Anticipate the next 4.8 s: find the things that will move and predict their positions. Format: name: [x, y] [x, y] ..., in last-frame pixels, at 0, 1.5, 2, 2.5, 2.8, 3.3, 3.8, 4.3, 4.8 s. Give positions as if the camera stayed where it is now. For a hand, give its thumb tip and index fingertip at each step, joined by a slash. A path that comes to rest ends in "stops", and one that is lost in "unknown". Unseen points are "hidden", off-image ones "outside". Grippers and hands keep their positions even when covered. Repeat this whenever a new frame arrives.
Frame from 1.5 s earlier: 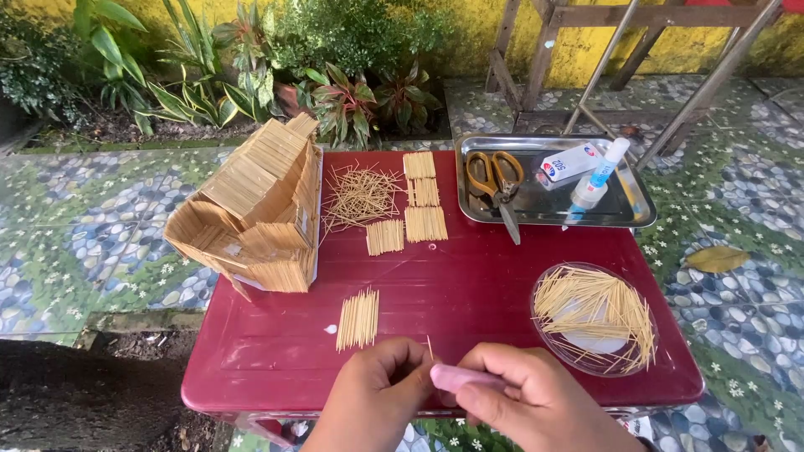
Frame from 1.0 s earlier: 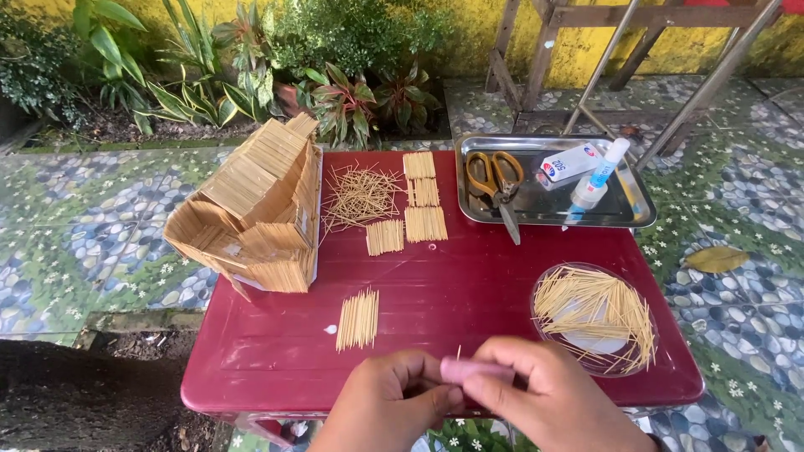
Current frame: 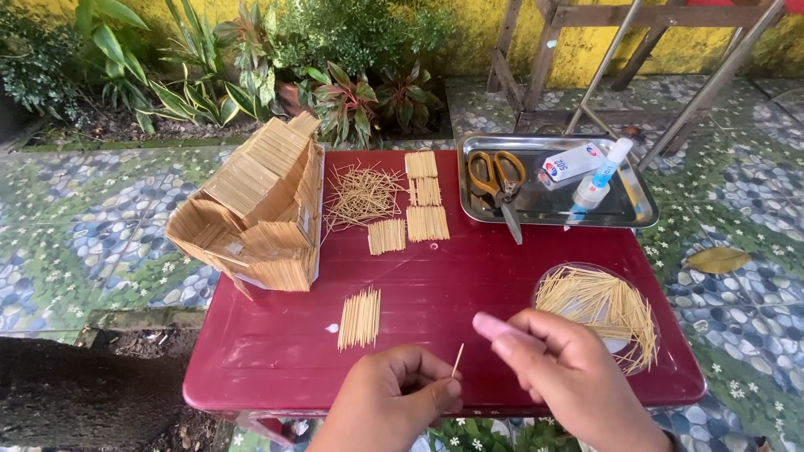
pink folded sandpaper: [505, 333] [453, 371] [445, 368] [420, 347] [440, 359] [522, 334] [510, 305] [488, 337] [481, 335]
wooden toothpick: [456, 364] [444, 346] [437, 339] [407, 315] [429, 328] [436, 328] [444, 323] [427, 326] [454, 354]
left hand: [458, 387]/[458, 389] [444, 358]/[454, 377] [436, 354]/[444, 370] [410, 326]/[423, 360] [428, 344]/[433, 360] [434, 343]/[437, 359] [444, 345]/[445, 355] [425, 347]/[430, 346] [451, 373]/[454, 377]

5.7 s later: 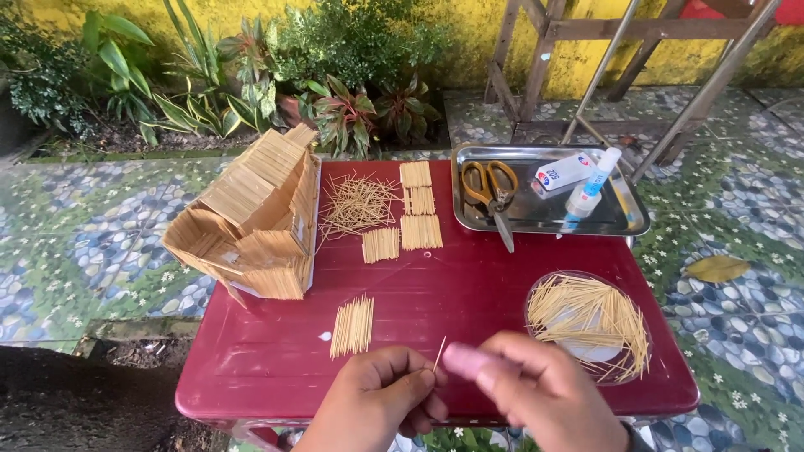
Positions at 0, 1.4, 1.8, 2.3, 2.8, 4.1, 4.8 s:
pink folded sandpaper: [471, 363] [472, 362] [469, 373] [465, 361] [472, 372] [602, 325] [591, 317]
wooden toothpick: [438, 357] [430, 367] [434, 367] [445, 378] [442, 378] hidden hidden
left hand: [431, 375]/[441, 384] [439, 373]/[436, 367] [439, 363]/[439, 373] [452, 397]/[444, 397] [444, 389]/[443, 400] [348, 336]/[343, 330] [397, 352]/[405, 352]
right hand: [473, 363]/[455, 391] [476, 365]/[440, 361] [462, 374]/[459, 396] [462, 365]/[443, 374] [466, 376]/[447, 388] [595, 340]/[596, 333] [583, 320]/[612, 342]

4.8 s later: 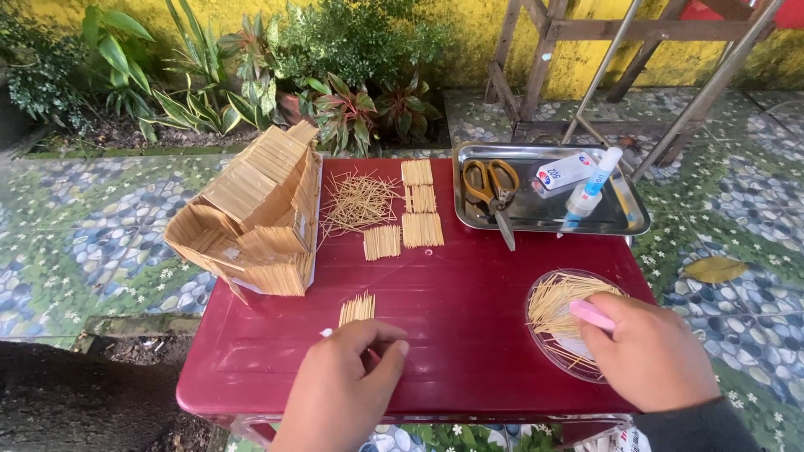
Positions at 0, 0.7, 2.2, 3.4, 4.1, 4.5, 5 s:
pink folded sandpaper: [593, 315] [486, 353] [479, 336] [477, 364] [472, 357] [475, 344] [500, 328]
wooden toothpick: hidden [447, 351] [453, 370] [443, 366] [451, 368] [451, 365] hidden
left hand: [400, 347]/[408, 348] [435, 368]/[450, 358] [449, 386]/[450, 402] [437, 365]/[436, 378] [451, 382]/[451, 387] [449, 381]/[448, 396] [373, 355]/[384, 354]
right hand: [584, 318]/[614, 340] [474, 362]/[472, 361] [469, 342]/[476, 366] [474, 371]/[449, 363] [459, 357]/[462, 390] [467, 348]/[457, 365] [499, 342]/[493, 352]

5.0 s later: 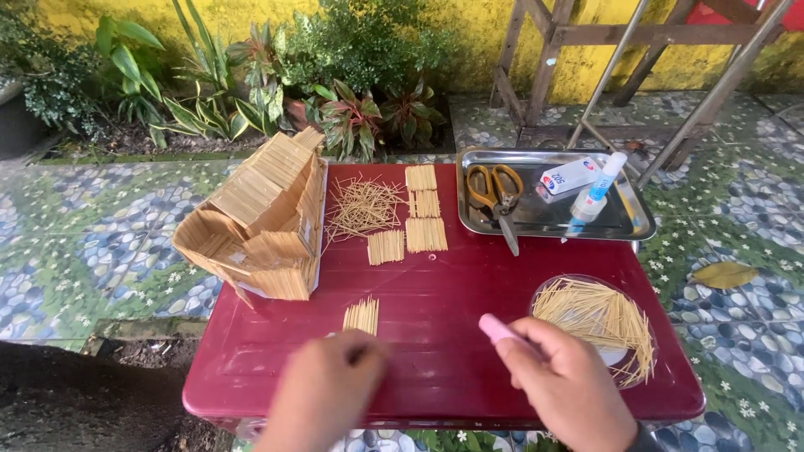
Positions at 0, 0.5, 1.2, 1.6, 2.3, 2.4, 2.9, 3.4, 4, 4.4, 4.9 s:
pink folded sandpaper: [502, 333] [606, 306] [587, 319] [586, 319] [501, 390] [480, 423] [491, 368] [477, 351] [460, 378] [457, 378] [463, 348]
wooden toothpick: hidden hidden hidden hidden hidden [461, 369] [418, 360] [434, 350] [466, 364] [463, 361] [448, 367]
left hand: [375, 359]/[386, 358] [337, 338]/[341, 335] [380, 345]/[388, 339] [408, 358]/[416, 360] [440, 357]/[455, 374] [440, 356]/[461, 403] [414, 347]/[430, 366] [431, 366]/[438, 366] [450, 388]/[452, 398] [452, 384]/[451, 394] [443, 384]/[444, 393]
right hand: [502, 347]/[495, 357] [597, 317]/[587, 321] [582, 321]/[605, 348] [577, 323]/[597, 347] [463, 375]/[459, 369] [462, 392]/[447, 398] [490, 376]/[480, 377] [473, 362]/[463, 366] [460, 388]/[468, 422] [455, 386]/[491, 427] [465, 361]/[444, 366]

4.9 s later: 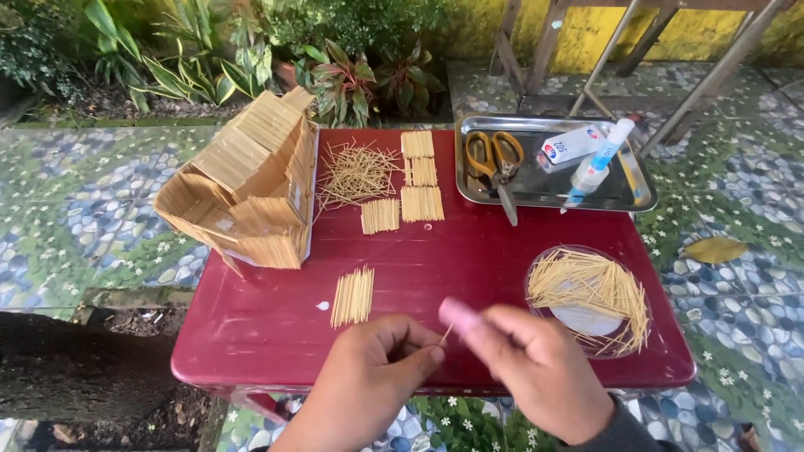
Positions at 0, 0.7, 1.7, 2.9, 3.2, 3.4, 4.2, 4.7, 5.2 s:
pink folded sandpaper: [461, 318] [495, 303] [469, 327] [456, 345] [466, 340] [482, 304] [621, 278] [584, 298] [580, 300]
wooden toothpick: [445, 336] [447, 336] [430, 323] [452, 327] [447, 331] [443, 338] hidden hidden hidden
left hand: [440, 353]/[440, 362] [436, 348]/[436, 355] [434, 342]/[434, 347] [446, 355]/[442, 370] [441, 349]/[441, 371] [438, 354]/[439, 376] [339, 311]/[334, 307] [381, 326]/[388, 318] [382, 329]/[391, 323]
right hand: [463, 330]/[441, 336] [497, 306]/[462, 303] [477, 336]/[457, 352] [453, 355]/[454, 380] [472, 353]/[476, 381] [489, 320]/[482, 335] [610, 296]/[599, 303] [579, 306]/[596, 326] [574, 308]/[602, 331]

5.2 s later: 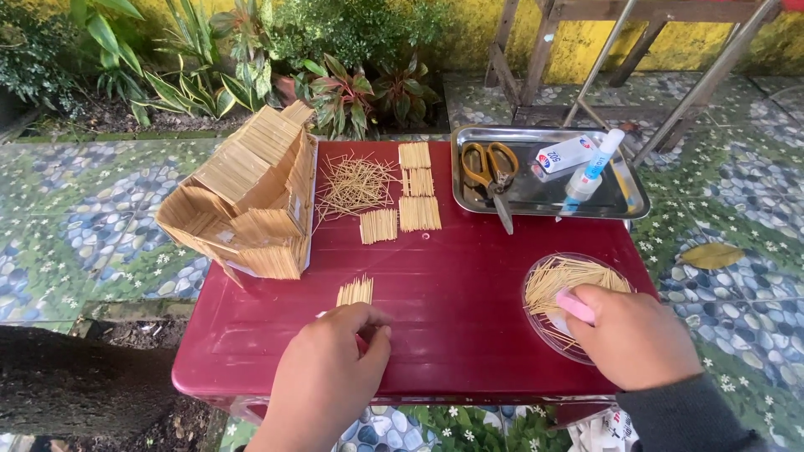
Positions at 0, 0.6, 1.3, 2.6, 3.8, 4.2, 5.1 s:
pink folded sandpaper: [575, 306] [570, 306] [573, 305] [487, 342] [610, 293] [596, 306] [607, 289]
left hand: [381, 337]/[389, 331] [384, 339]/[391, 332] [384, 339]/[391, 334] [444, 352]/[443, 368] [376, 250]/[399, 246] [362, 303]/[380, 298] [378, 316]/[398, 313]
right hand: [570, 314]/[597, 337] [569, 315]/[594, 333] [568, 315]/[594, 333] [456, 364]/[457, 379] [596, 302]/[591, 308] [579, 318]/[596, 329] [590, 289]/[601, 312]

